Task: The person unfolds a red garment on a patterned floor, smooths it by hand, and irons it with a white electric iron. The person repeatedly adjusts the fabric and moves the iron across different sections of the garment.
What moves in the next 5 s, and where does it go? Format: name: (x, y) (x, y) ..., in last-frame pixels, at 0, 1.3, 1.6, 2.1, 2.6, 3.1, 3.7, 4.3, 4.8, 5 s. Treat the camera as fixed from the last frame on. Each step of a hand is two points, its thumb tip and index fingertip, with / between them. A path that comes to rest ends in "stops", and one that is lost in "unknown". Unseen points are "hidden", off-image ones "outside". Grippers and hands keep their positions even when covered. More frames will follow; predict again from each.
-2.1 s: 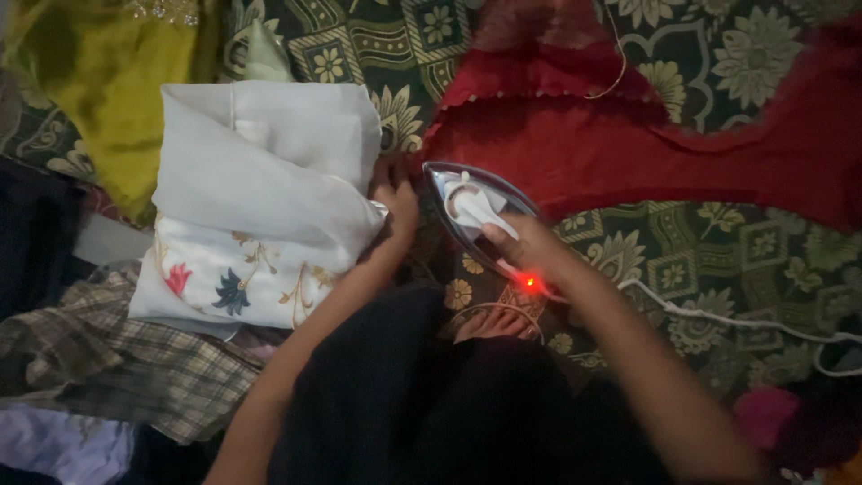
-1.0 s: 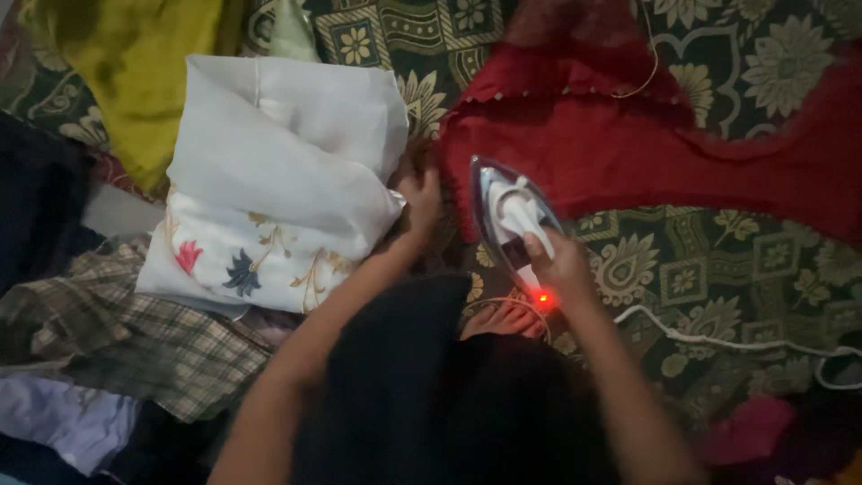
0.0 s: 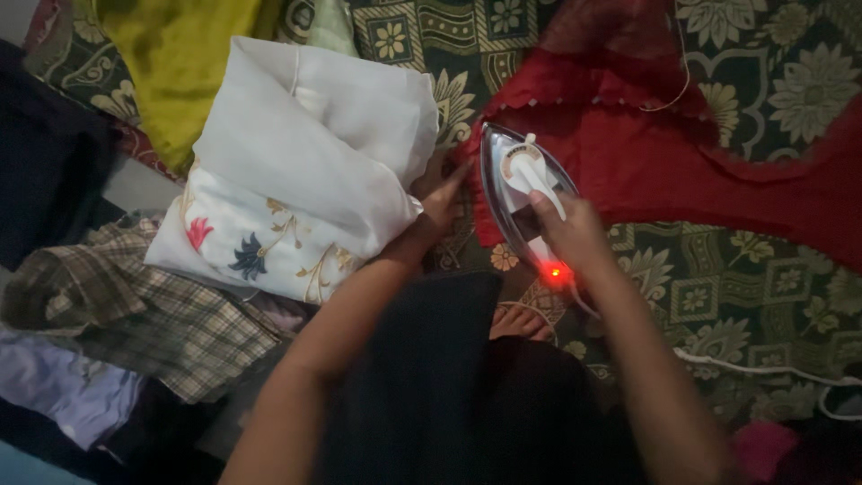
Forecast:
white electric iron: (529, 197) (544, 166) (528, 161) (517, 148) (520, 150) (523, 190) (537, 236) (657, 319) (781, 335) (831, 296)
red blouse with gold sleeves: (680, 164) (679, 162) (681, 160) (680, 157) (679, 157) (672, 159) (674, 168) (726, 204) stops
left hand: (456, 200)/(472, 161) (473, 150)/(480, 134) (453, 165)/(474, 146) (453, 143)/(456, 134) (455, 144)/(457, 133) (453, 151)/(457, 140) (458, 153)/(450, 132) (551, 206)/(574, 175) (675, 262)/(694, 200) (676, 263)/(695, 206)
right hand: (537, 194)/(534, 214) (578, 134)/(560, 177) (563, 126)/(543, 167) (540, 118)/(528, 162) (538, 121)/(527, 163) (532, 187)/(530, 206) (531, 262)/(532, 249) (657, 350)/(657, 339) (805, 346)/(783, 350) outside/(834, 298)

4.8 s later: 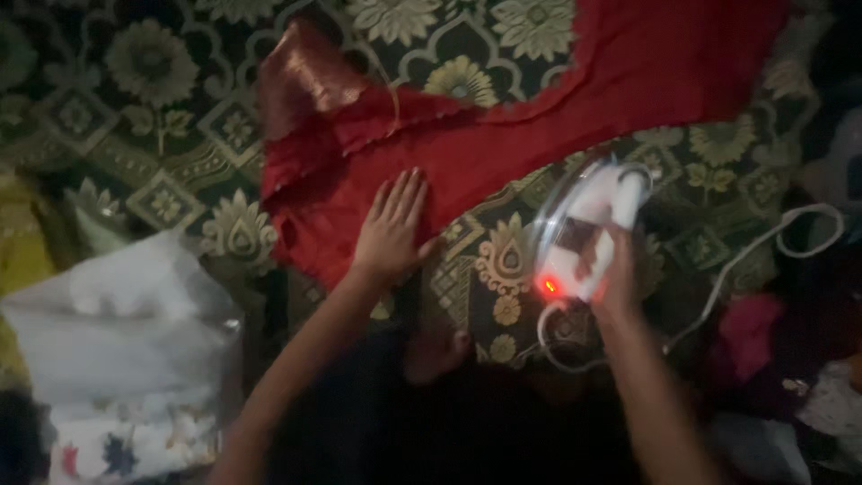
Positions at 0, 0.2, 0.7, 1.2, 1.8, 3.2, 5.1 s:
white electric iron: (590, 229) (586, 172) (669, 96) (720, 176) (739, 112) (755, 109) (786, 219)
left hand: (444, 237)/(421, 178) (451, 235)/(431, 180) (460, 226)/(443, 168) (455, 224)/(441, 164) (619, 111)/(632, 88) (619, 103)/(628, 49) (614, 294)/(605, 246)
right hand: (614, 225)/(601, 240) (625, 156)/(608, 165) (729, 59)/(714, 75) (773, 150)/(758, 149) (808, 67)/(777, 89) (820, 60)/(805, 75) (832, 236)/(828, 221)

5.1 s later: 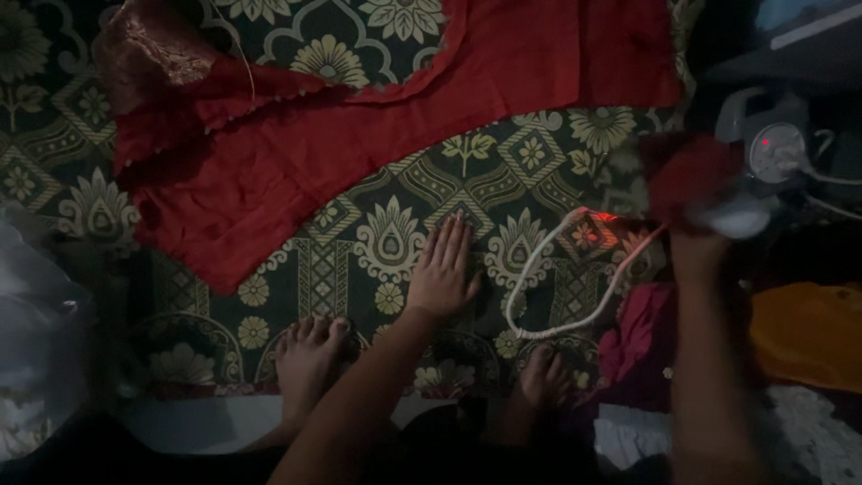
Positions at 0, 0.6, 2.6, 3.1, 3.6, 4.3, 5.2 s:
white electric iron: (700, 189) (673, 193) stops
red blouse with gold sleeves: (404, 119) (404, 119) (392, 108) (356, 98) (382, 103) (358, 108) (353, 104)
left hand: (481, 272)/(464, 222) (333, 291)/(355, 259) unknown
right hand: (718, 197)/(714, 182) (580, 303)/(594, 288) (298, 160)/(304, 144) (271, 154)/(250, 146) (319, 146)/(318, 129) (294, 194)/(268, 160) (320, 140)/(304, 119)

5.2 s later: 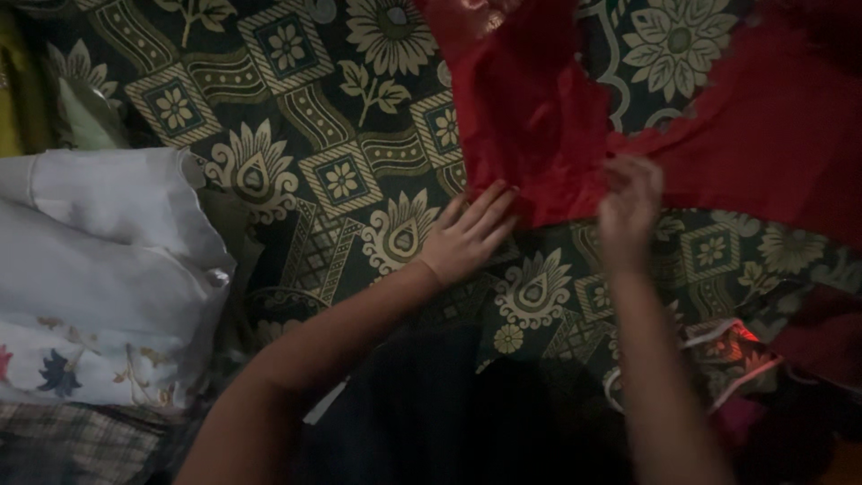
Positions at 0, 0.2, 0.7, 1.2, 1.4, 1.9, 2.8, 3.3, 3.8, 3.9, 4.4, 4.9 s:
red blouse with gold sleeves: (646, 155) (650, 156) (634, 159) (630, 155) (639, 155) (642, 142) (642, 142) (647, 168) (634, 182) (615, 195) (561, 244) (560, 217)
left hand: (493, 234)/(512, 213) (492, 236)/(511, 212) (492, 235)/(518, 208) (490, 250)/(515, 226) (480, 231)/(501, 206) (495, 204)/(492, 153) (493, 226)/(479, 157) (481, 231)/(502, 210) (471, 237)/(480, 224) (455, 252)/(463, 241) (404, 316)/(418, 300) (380, 74)/(370, 61)
right hand: (606, 194)/(607, 166) (591, 166)/(598, 141) (558, 190)/(553, 164) (562, 162)/(589, 133) (589, 124)/(614, 120) (630, 106)/(637, 112) (671, 130)/(731, 107) (542, 230)/(554, 192) (545, 228)/(536, 192) (530, 241)/(522, 208) (481, 290)/(476, 259) (423, 53)/(435, 76)

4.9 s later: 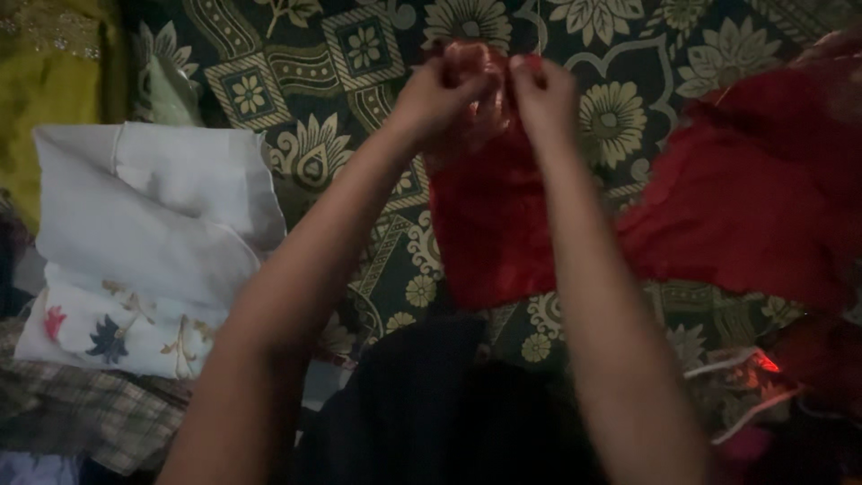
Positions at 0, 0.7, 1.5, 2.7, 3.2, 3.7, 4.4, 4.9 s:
red blouse with gold sleeves: (633, 229) (627, 223) (622, 225) (617, 221) (633, 267) stops
left hand: (484, 73)/(466, 60) (419, 74)/(391, 37) (422, 99)/(372, 54) (478, 136)/(479, 116) (490, 164)/(491, 84) (586, 266)/(612, 225) (583, 306)/(559, 233) (591, 307)/(565, 227)
right hand: (518, 60)/(520, 83) (547, 60)/(544, 64) (464, 158)/(494, 113) (449, 161)/(486, 104) (540, 292)/(582, 255) (540, 370)/(585, 340) (577, 365)/(626, 336) (779, 322)/(808, 307)

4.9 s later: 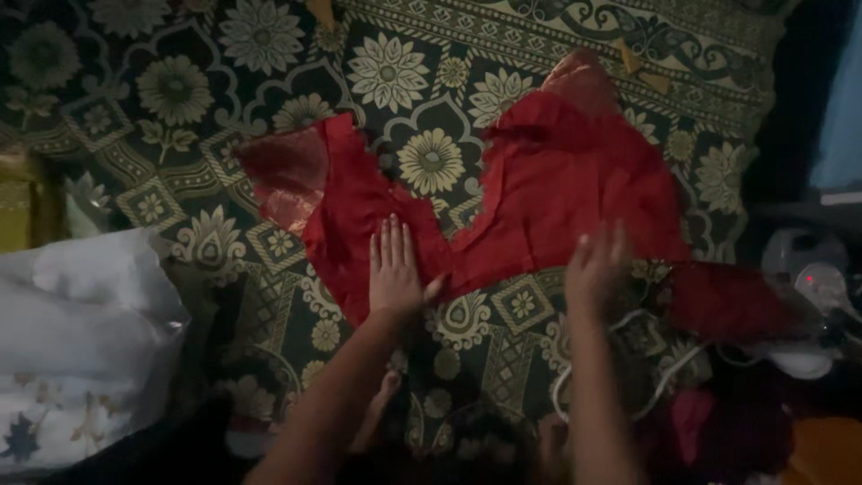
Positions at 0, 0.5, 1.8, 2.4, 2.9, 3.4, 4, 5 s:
red blouse with gold sleeves: (478, 240) (470, 227) (483, 207) (450, 206) (443, 203) (442, 205) (442, 205) (429, 202)
left hand: (445, 275)/(400, 224) (540, 160)/(541, 144) unknown
right hand: (582, 235)/(600, 219) (652, 185)/(661, 172) (640, 186)/(652, 175) (480, 240)/(480, 219) (456, 259)/(451, 232) (534, 231)/(527, 216) (539, 214)/(559, 191) (571, 107)/(567, 102)

